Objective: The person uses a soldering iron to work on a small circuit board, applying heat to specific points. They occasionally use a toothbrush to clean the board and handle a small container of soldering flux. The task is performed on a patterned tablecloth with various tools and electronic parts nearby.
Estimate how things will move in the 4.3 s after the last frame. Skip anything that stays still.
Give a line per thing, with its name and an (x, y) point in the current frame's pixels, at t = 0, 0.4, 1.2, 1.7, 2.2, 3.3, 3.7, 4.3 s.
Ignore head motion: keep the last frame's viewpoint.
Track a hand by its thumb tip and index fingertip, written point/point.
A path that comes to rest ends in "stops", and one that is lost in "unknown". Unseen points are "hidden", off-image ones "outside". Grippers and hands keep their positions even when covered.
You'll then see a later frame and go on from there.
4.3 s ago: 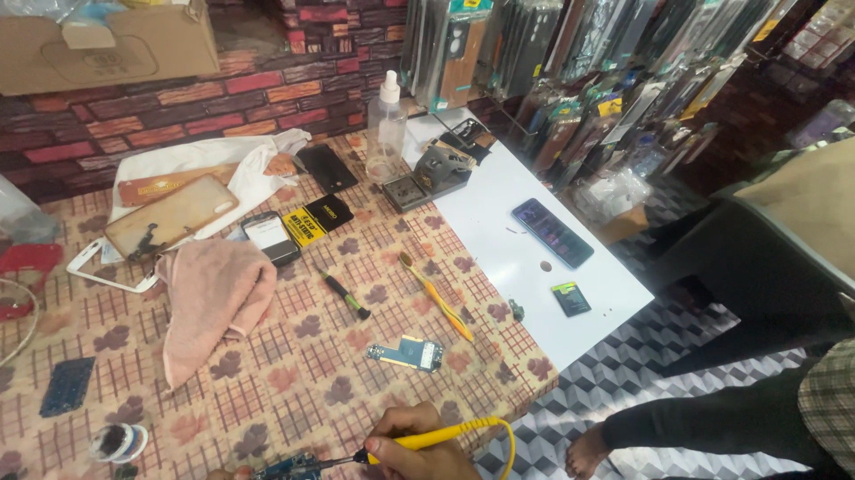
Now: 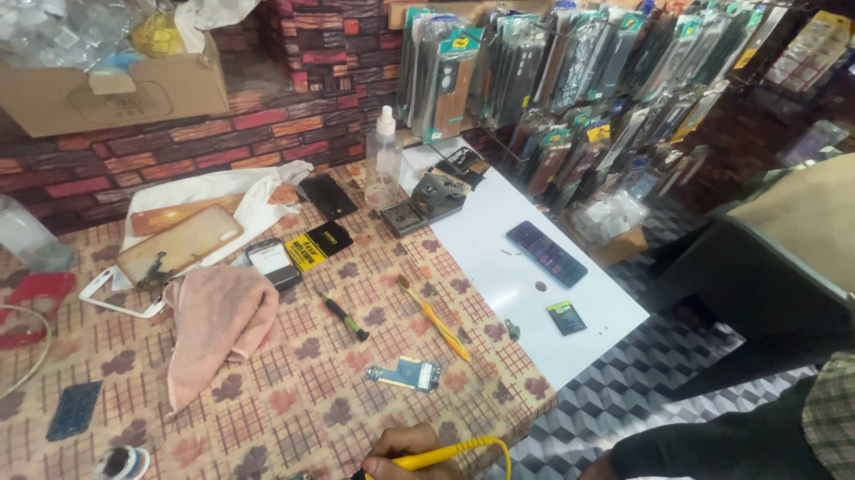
left hand: (255, 439)/(253, 443) (244, 479)/(246, 475) (247, 477)/outside outside outside outside outside outside
right hand: (371, 464)/(378, 471) (381, 454)/(382, 463) (386, 454)/(386, 462) (383, 464)/(383, 469) (382, 465)/(381, 471) stops

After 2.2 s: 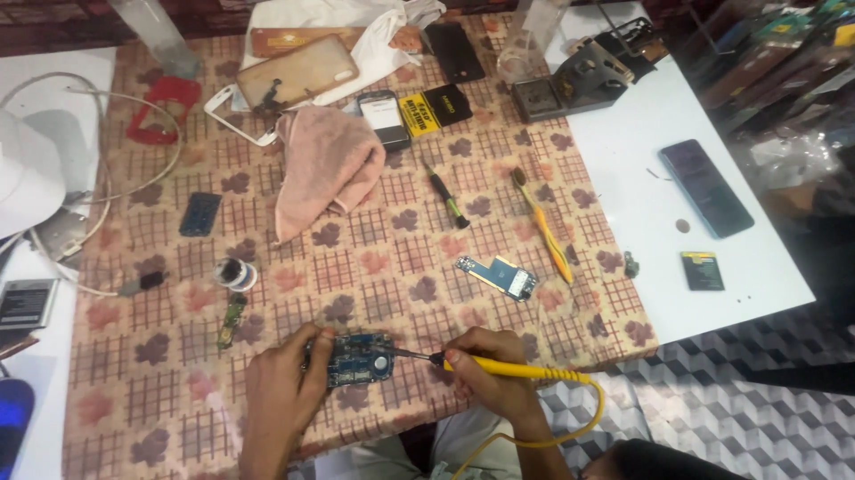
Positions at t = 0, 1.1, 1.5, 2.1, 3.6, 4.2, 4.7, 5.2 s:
yellow soldering iron: (489, 365) (485, 368) (485, 369) (486, 367) (515, 361) stops
right hand: (451, 354)/(449, 358) (446, 356)/(445, 361) (447, 357)/(445, 363) (446, 355)/(444, 359) (476, 342)/(476, 357) (474, 340)/(476, 366) (475, 344)/(474, 358) (473, 341)/(474, 357)

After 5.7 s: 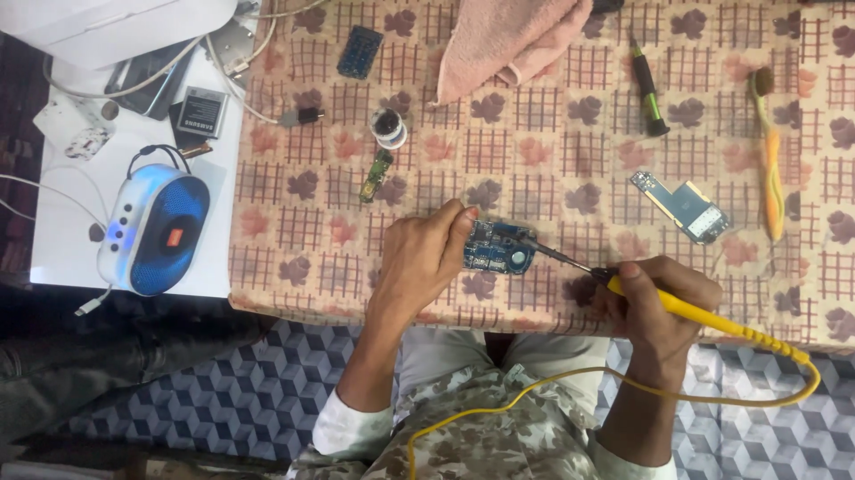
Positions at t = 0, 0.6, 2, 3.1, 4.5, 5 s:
right hand: (628, 265)/(618, 278) (629, 266)/(617, 280) (638, 261)/(625, 276) (636, 262)/(623, 277) (646, 277)/(629, 282) (620, 274)/(611, 276)

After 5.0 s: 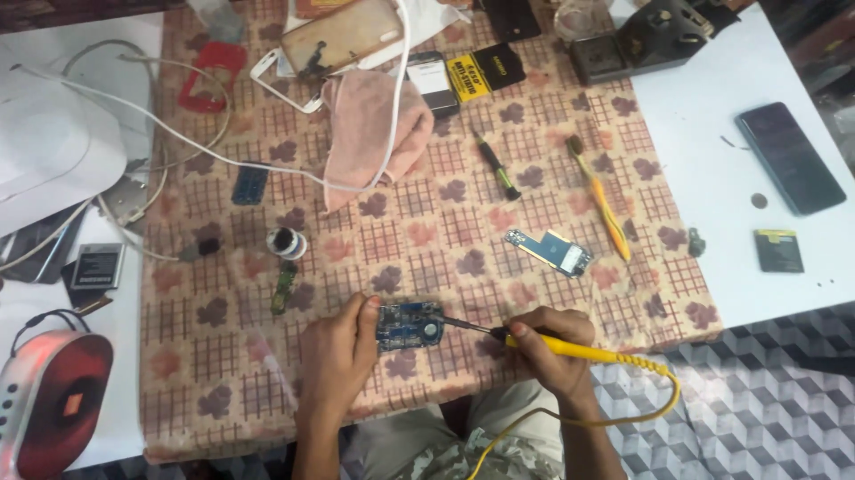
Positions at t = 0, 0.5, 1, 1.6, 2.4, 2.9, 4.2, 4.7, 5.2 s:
yellow soldering iron: (556, 345) (557, 343) (554, 344) (555, 348) (552, 341) (549, 342) (584, 320) (594, 315) (590, 311)
dark blue circuit board: (407, 324) (406, 321) (402, 323) (390, 325) (388, 321) (393, 319) (398, 313) stops
left hand: (374, 300)/(374, 311) (371, 297)/(373, 305) (365, 300)/(368, 306) (362, 302)/(363, 306) (354, 302)/(358, 309) (357, 298)/(360, 309) stops
right hand: (516, 325)/(512, 329) (516, 319)/(510, 327) (515, 319)/(511, 326) (514, 327)/(511, 332) (513, 322)/(510, 329) (514, 320)/(509, 323) (573, 290)/(553, 304) (586, 282)/(568, 287) (581, 278)/(564, 280)

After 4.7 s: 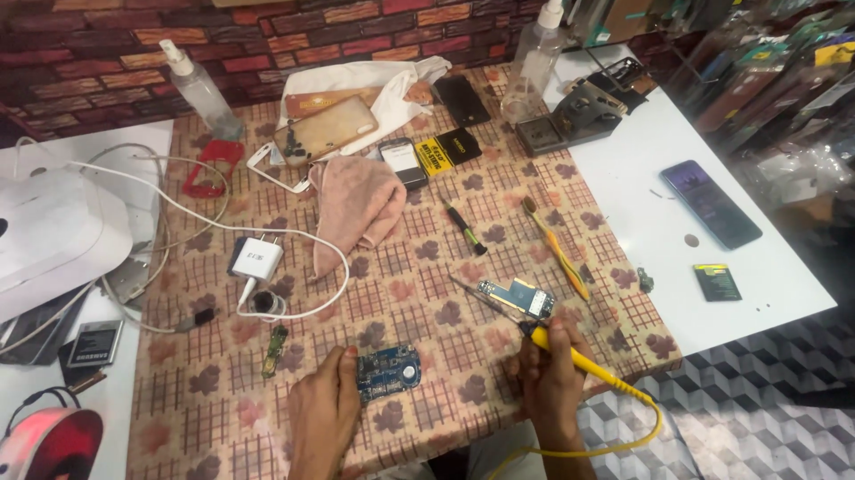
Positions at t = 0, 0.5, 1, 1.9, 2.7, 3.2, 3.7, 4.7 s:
yellow soldering iron: (568, 353) (563, 348) (535, 371) (538, 365) (542, 364) (536, 365) (539, 370) (534, 362)
dark blue circuit board: (387, 371) (384, 369) (384, 373) (383, 368) (375, 364) (369, 377) (369, 377) (372, 365)
left hand: (347, 351)/(351, 370) (346, 350)/(352, 368) (343, 350)/(349, 368) (346, 349)/(349, 361) (358, 352)/(315, 329) outside outside (365, 395)/(314, 361)
right hand: (557, 323)/(542, 330) (551, 318)/(536, 322) (510, 343)/(508, 366) (512, 339)/(511, 367) (518, 338)/(517, 353) (525, 341)/(521, 349) (528, 344)/(523, 361) (516, 335)/(513, 355)

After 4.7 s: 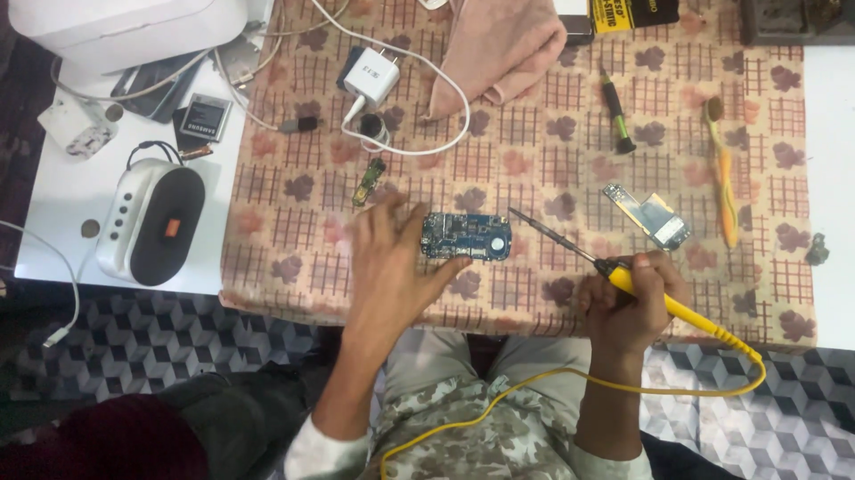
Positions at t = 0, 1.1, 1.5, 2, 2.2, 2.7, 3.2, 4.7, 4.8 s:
dark blue circuit board: (466, 236) (453, 209) (467, 215) (468, 232) stops
left hand: (457, 261)/(417, 210) (431, 210)/(415, 203) (454, 219)/(455, 203) (456, 225)/(461, 213) stops
right hand: (647, 261)/(631, 280) (667, 269)/(651, 277) (643, 264)/(631, 282) (621, 265)/(606, 287) (618, 265)/(604, 289) (619, 261)/(606, 290) (622, 261)/(611, 294) (619, 260)/(606, 291) (618, 258)/(603, 290)

